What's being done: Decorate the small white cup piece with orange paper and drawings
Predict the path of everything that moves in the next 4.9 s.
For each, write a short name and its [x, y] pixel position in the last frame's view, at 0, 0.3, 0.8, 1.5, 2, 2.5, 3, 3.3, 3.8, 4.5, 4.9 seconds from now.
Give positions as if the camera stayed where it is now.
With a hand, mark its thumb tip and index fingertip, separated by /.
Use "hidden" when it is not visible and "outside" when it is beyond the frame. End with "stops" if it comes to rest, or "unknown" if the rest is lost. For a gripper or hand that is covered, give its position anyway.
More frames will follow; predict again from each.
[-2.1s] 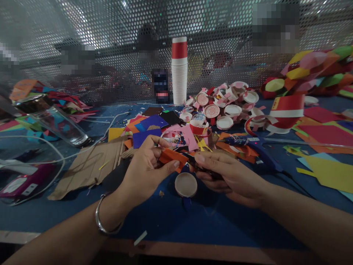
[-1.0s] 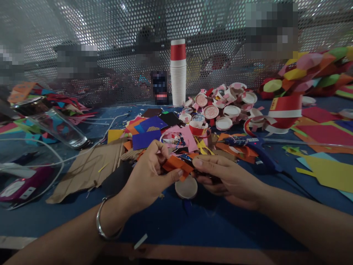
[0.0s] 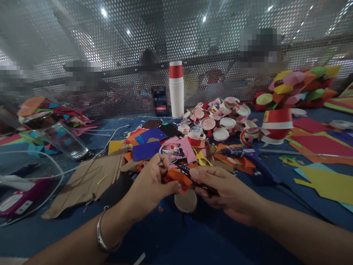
small dark scissors: [190, 174] [190, 176] [189, 173] [193, 171] [204, 168] [202, 177] [202, 178] [202, 177] [200, 177] [200, 185] [200, 183]
left hand: [190, 185]/[167, 170] [191, 187]/[169, 169] [198, 189]/[175, 166] [190, 186]/[177, 163] [184, 174]/[180, 170] [189, 180]/[188, 177] [194, 190]/[192, 179] [193, 189]/[192, 178] [187, 179]/[188, 179] [192, 186]/[189, 178] [193, 189]/[193, 184]
right hand: [187, 167]/[190, 186] [187, 168]/[196, 181] [186, 168]/[193, 180] [182, 181]/[188, 180] [192, 178]/[195, 177] [191, 182]/[192, 185] [192, 181]/[195, 186] [191, 182]/[193, 185] [191, 181]/[192, 183] [191, 188]/[190, 190] [192, 185]/[191, 186]

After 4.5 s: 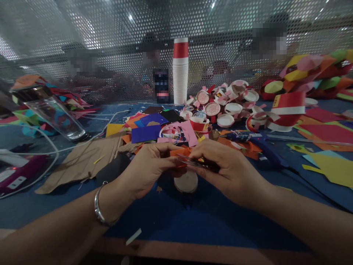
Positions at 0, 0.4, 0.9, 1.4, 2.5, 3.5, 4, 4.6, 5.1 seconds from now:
small orange paper piece: [180, 155] [181, 159] [186, 159] [184, 158] [186, 152] [185, 154] [186, 157] [185, 155] [183, 159]
small dark scissors: [201, 163] [200, 161] [204, 155] [204, 154] [200, 149] [202, 148] [206, 146] stops
left hand: [191, 163]/[188, 157] [193, 166]/[193, 162] [195, 166]/[197, 171] [188, 161]/[194, 167] [191, 155]/[187, 160] [191, 159]/[184, 159] [191, 159]/[177, 159] [184, 154]/[182, 150] [194, 163]/[187, 157]
right hand: [191, 166]/[189, 167] [192, 163]/[190, 165] [192, 157]/[193, 160] [192, 156]/[193, 156] [190, 157]/[200, 166] [189, 160]/[193, 161] [188, 161]/[196, 158] [189, 159]/[196, 161] [189, 162]/[197, 158]

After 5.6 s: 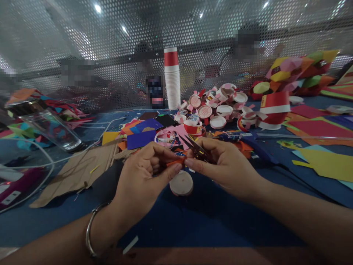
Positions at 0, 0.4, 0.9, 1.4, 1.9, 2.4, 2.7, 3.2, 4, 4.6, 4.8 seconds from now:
small orange paper piece: [176, 163] [175, 163] [177, 161] [177, 161] [176, 158] [179, 162] [169, 149] [176, 155] [178, 158] [174, 159] [173, 156]
small dark scissors: [195, 148] [194, 147] [195, 148] [195, 150] [192, 150] [192, 151] [186, 150] [190, 155] hidden hidden hidden
left hand: [184, 165]/[176, 159] [182, 165]/[170, 160] [180, 158]/[174, 148] [177, 154]/[176, 158] [179, 158]/[171, 151] [184, 163]/[176, 164] [171, 150]/[164, 151] [179, 155]/[172, 155] [179, 158]/[171, 164] [174, 153]/[170, 158] [176, 155]/[173, 156]
right hand: [184, 163]/[190, 161] [182, 167]/[188, 156] [183, 160]/[186, 160] [184, 161]/[186, 162] [182, 166]/[185, 161] [181, 162]/[188, 165] [185, 149]/[197, 166] [178, 161]/[182, 165] [180, 159]/[185, 171] [183, 152]/[195, 166] [186, 146]/[195, 160]

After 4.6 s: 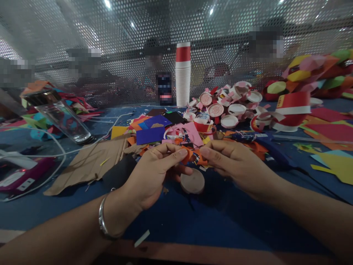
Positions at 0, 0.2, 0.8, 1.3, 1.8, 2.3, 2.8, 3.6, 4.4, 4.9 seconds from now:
small orange paper piece: [186, 155] [186, 152] [194, 157] [192, 159] [189, 152] [188, 147] [178, 143] [178, 144] [186, 146] [188, 148]
small dark scissors: hidden hidden [207, 151] [207, 154] [206, 150] [203, 149] [196, 145] stops
left hand: [187, 149]/[183, 154] [189, 151]/[186, 152] [198, 155]/[191, 159] [195, 162]/[191, 157] [191, 152]/[182, 147] [186, 146]/[182, 147] [171, 145]/[176, 139] [171, 147]/[176, 140] [184, 144]/[185, 146] [184, 145]/[185, 149]
right hand: [198, 148]/[209, 163] [202, 142]/[209, 157] [194, 164]/[204, 164] [193, 158]/[200, 165] [191, 153]/[200, 161] [189, 152]/[194, 159] [196, 138]/[195, 162] [196, 141]/[195, 166] [198, 141]/[196, 167] [197, 141]/[202, 168]

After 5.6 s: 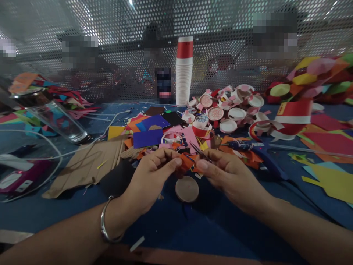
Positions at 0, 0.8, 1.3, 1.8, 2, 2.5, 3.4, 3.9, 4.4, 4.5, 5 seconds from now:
small orange paper piece: [186, 162] [183, 168] [190, 165] [182, 159] [179, 157] [180, 158] [178, 155] [183, 160] [178, 155] [178, 155] [182, 159]
small dark scissors: [201, 153] [200, 168] [209, 156] [205, 157] [197, 159] [199, 159] [199, 163] [198, 162] [197, 163] stops
left hand: [185, 159]/[183, 162] [182, 165]/[183, 164] [195, 170]/[192, 162] [185, 162]/[182, 161] [181, 160]/[179, 161] [179, 162]/[181, 163] [180, 158]/[179, 158] [186, 161]/[184, 163] [180, 158]/[178, 159] [181, 158]/[177, 159] [186, 161]/[185, 162]
right hand: [192, 161]/[198, 169] [188, 175]/[188, 167] [191, 167]/[196, 163] [193, 165]/[199, 169] [197, 161]/[199, 178] [195, 165]/[200, 177] [199, 158]/[195, 179] [200, 158]/[195, 180] [200, 159]/[195, 180] [200, 158]/[196, 181] [198, 161]/[196, 184]

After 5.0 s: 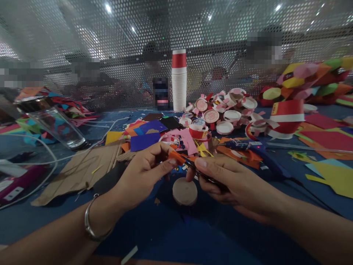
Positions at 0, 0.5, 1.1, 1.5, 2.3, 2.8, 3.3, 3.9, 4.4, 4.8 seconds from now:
small orange paper piece: [176, 158] [180, 163] [185, 165] [182, 162] [183, 168] [186, 176] [186, 165] [184, 174] [183, 168] [182, 167]
small dark scissors: [192, 163] [197, 158] [201, 158] [203, 157] [201, 170] [201, 163] [200, 163] [199, 164] [201, 164] [198, 169]
left hand: [181, 159]/[180, 160] [185, 163]/[184, 167] [184, 166]/[183, 167] [182, 167]/[181, 167] [181, 168]/[180, 165] [186, 177]/[186, 169] [184, 167]/[177, 161] [192, 177]/[184, 160] [186, 170]/[182, 164] [186, 170]/[183, 162]
right hand: [192, 157]/[192, 182] [196, 153]/[200, 177] [186, 172]/[196, 173] [188, 164]/[194, 168] [187, 176]/[188, 178] [187, 171]/[190, 178] [186, 174]/[190, 174] [185, 176]/[194, 178] [189, 174]/[191, 164] [189, 176]/[185, 169]

